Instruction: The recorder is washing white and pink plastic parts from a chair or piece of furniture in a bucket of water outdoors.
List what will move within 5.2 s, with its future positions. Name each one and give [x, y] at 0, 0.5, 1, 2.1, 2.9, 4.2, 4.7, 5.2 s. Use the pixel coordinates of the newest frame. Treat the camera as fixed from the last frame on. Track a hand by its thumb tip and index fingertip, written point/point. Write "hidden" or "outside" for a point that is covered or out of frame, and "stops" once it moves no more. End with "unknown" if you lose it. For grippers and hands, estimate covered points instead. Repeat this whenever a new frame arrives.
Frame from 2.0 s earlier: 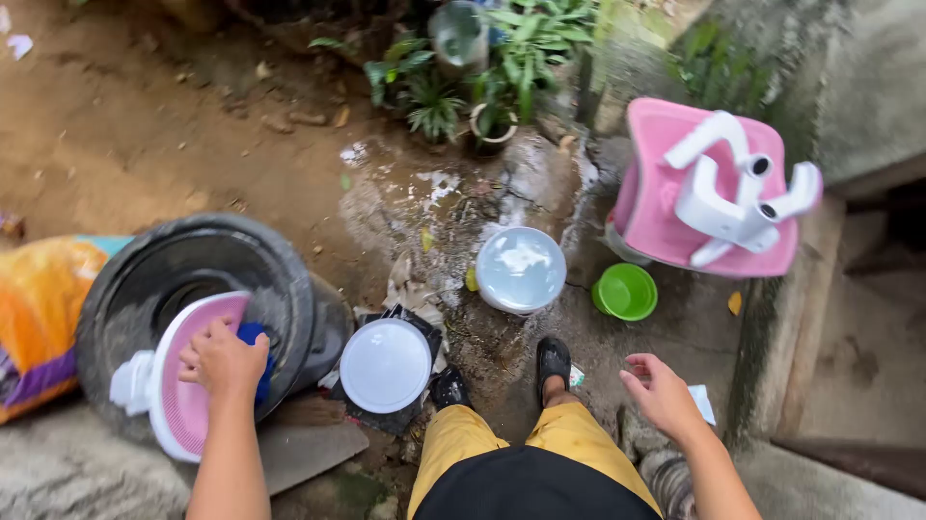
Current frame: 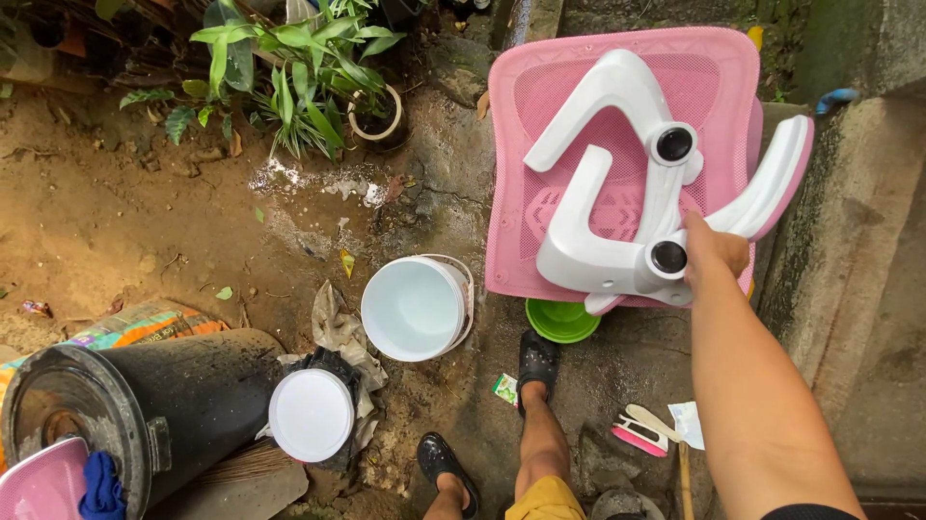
white chair armrest with pink mesh pad: [668, 257] [678, 280] [630, 414] [248, 419] [316, 350] [320, 348] [319, 353] [334, 346]
right hand: [687, 219]/[706, 238] [695, 245]/[717, 265] [651, 359]/[684, 374] [396, 331]/[402, 327] [292, 362]/[287, 361] [357, 354]/[355, 348] [358, 324]/[362, 338] [255, 374]/[234, 358]

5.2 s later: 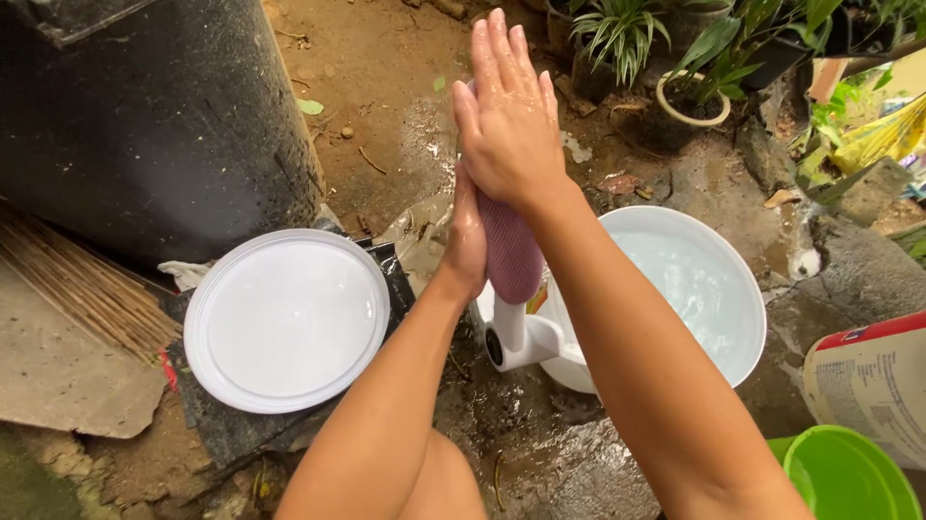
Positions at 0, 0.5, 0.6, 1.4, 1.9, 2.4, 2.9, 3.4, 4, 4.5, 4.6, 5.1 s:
white chair armrest with pink mesh pad: [511, 238] [471, 211] [468, 210] [486, 187] [508, 237] [549, 260] [517, 233] [510, 243] [517, 256] [516, 257] [521, 261] [536, 262]
left hand: [453, 164]/[500, 144] [417, 159]/[487, 167] [422, 165]/[487, 175] [440, 164]/[491, 149] [467, 170]/[531, 184] [497, 187]/[538, 185] [494, 204]/[504, 193] [462, 206]/[495, 203] [473, 212]/[497, 248] [462, 212]/[499, 233] [469, 217]/[508, 229] [494, 223]/[520, 252]
right hand: [457, 102]/[473, 30] [553, 299]/[541, 273] [602, 278]/[601, 271] [466, 228]/[470, 156] [539, 313]/[566, 224] [529, 302]/[544, 221] [520, 235]/[511, 215] [495, 303]/[513, 222] [522, 221]/[527, 256] [502, 299]/[557, 166] [510, 270]/[545, 177] [541, 214]/[542, 211]

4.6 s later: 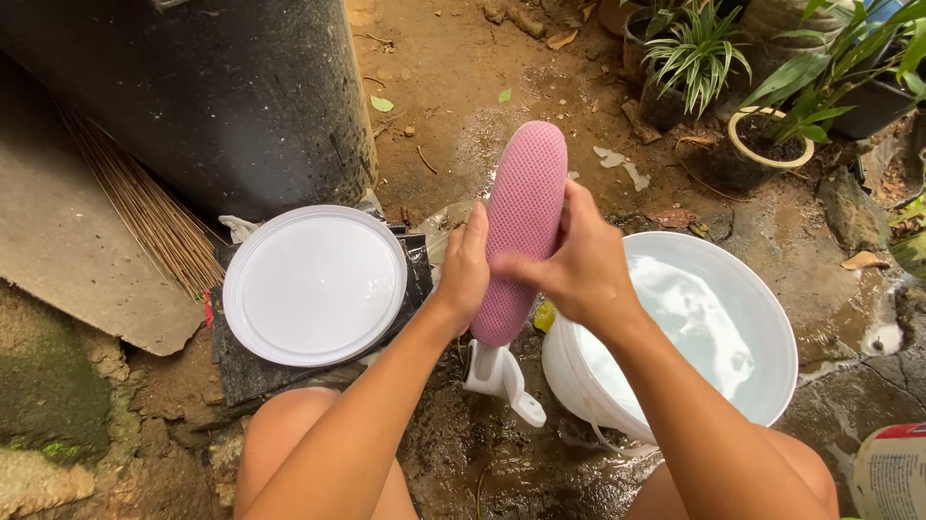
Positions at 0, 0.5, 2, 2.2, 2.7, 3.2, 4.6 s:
white chair armrest with pink mesh pad: [515, 257] [528, 259] [516, 270] [515, 266] [535, 283] [507, 267] [495, 261]
left hand: [473, 207]/[515, 228] [493, 215]/[520, 251] [482, 210]/[521, 222] [478, 208]/[503, 213] [513, 242]/[528, 234] [466, 207]/[512, 230] [448, 205]/[509, 219]
right hand: [494, 257]/[549, 177] [531, 208]/[541, 210] [511, 225]/[536, 185] [501, 280]/[561, 140] [536, 196]/[559, 161] [511, 270]/[513, 190] [491, 307]/[507, 227]

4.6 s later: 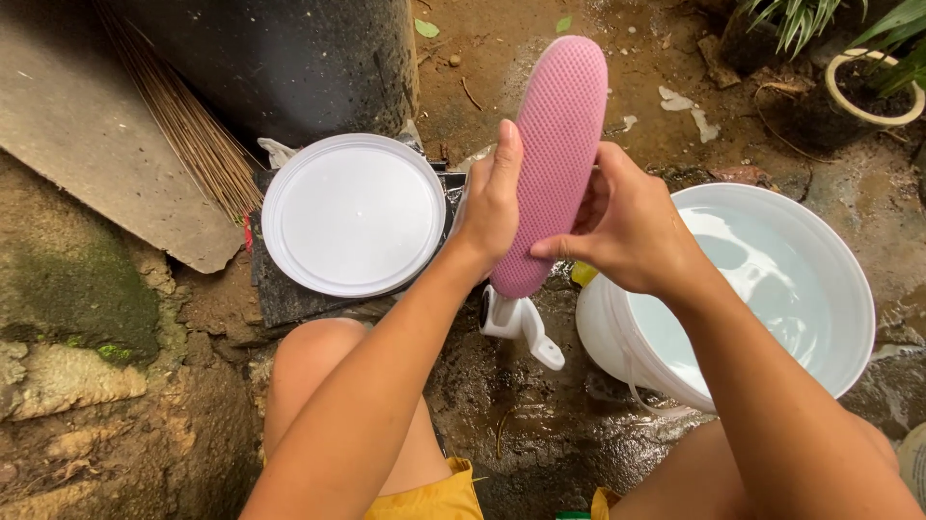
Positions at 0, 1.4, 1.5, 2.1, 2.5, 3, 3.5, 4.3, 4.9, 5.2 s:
white chair armrest with pink mesh pad: [546, 195] [487, 154] [486, 150] [511, 160] [501, 160] [476, 159] [479, 133] [466, 155] [541, 152] [561, 157]
left hand: [502, 126]/[566, 150] [411, 89]/[484, 108] [407, 86]/[482, 100] [443, 96]/[517, 125] [433, 96]/[507, 128] [445, 92]/[482, 134] [442, 73]/[493, 108] [429, 104]/[475, 137] [523, 96]/[552, 124] [556, 85]/[579, 122]
right hand: [537, 245]/[563, 159] [501, 232]/[509, 207] [509, 221]/[511, 206] [511, 223]/[532, 204] [495, 260]/[513, 198] [700, 269]/[711, 295] [672, 207]/[647, 217] [744, 217]/[713, 215] [707, 143]/[656, 159] [723, 232]/[713, 243]

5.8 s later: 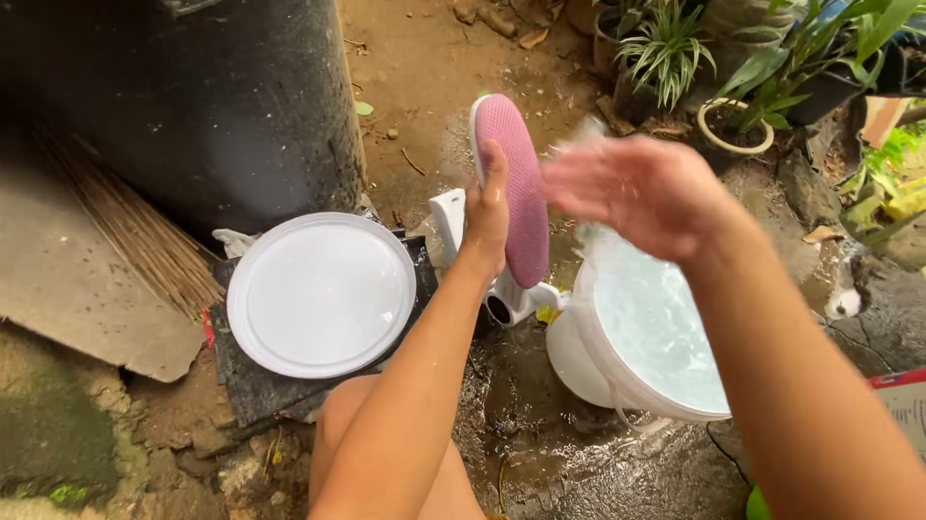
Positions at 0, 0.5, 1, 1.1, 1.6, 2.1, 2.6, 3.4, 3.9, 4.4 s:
white chair armrest with pink mesh pad: [521, 214] [497, 198] [471, 198] [471, 201] [474, 181] [530, 195] [554, 239] [596, 219] [596, 226] [591, 237]
left hand: [487, 151]/[521, 162] [457, 138]/[507, 153] [456, 135]/[477, 106] [442, 136]/[461, 104] [415, 103]/[492, 116] [496, 160]/[555, 144] [528, 373]/[522, 208] [592, 274]/[578, 226] [577, 316]/[568, 241] [576, 257]/[554, 265]
right hand: [613, 151]/[582, 163] [673, 338]/[667, 347] [481, 123]/[470, 82] [456, 173]/[457, 110] [517, 269]/[552, 197] [493, 310]/[494, 257] [525, 319]/[544, 229] [582, 318]/[592, 232] [580, 294]/[580, 256] [594, 271]/[582, 256]

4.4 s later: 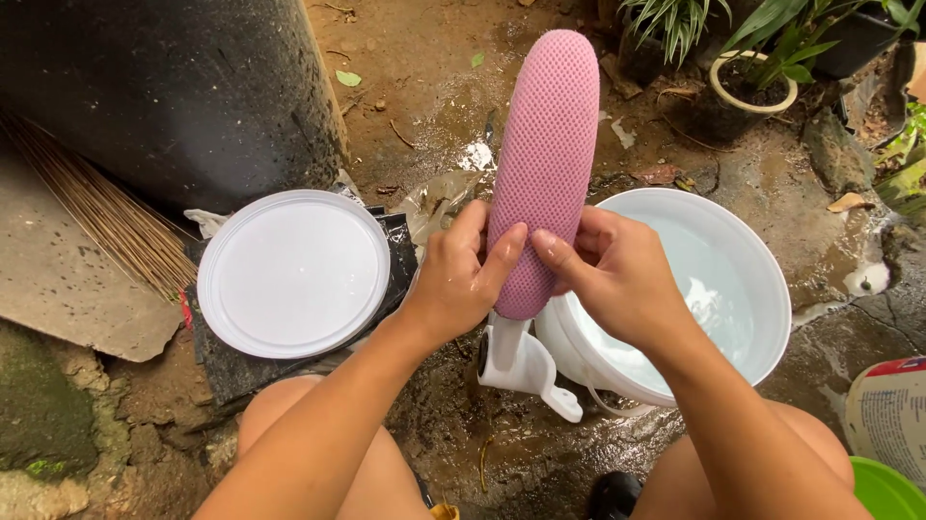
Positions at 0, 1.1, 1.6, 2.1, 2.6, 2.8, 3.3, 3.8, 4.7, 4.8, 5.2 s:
white chair armrest with pink mesh pad: [540, 209] [536, 226] [530, 257] [516, 254] [503, 306] [499, 318] [496, 281] [493, 248] [505, 267] [513, 262] [525, 229]
left hand: [521, 232]/[504, 241] [522, 256]/[516, 223] [527, 246]/[518, 240] [510, 259]/[497, 218] [519, 204]/[486, 258] [511, 217]/[492, 255] [494, 182]/[477, 227] [463, 152]/[456, 197] [532, 261]/[488, 176] [539, 276]/[496, 182] [531, 364]/[495, 213]
right hand: [539, 247]/[532, 231] [538, 251]/[531, 229] [539, 249]/[543, 215] [519, 262]/[525, 212] [529, 220]/[514, 262] [513, 248]/[507, 265] [489, 310]/[515, 238] [492, 281]/[471, 266] [563, 224]/[498, 224] [569, 220]/[504, 220] [591, 195]/[523, 192]

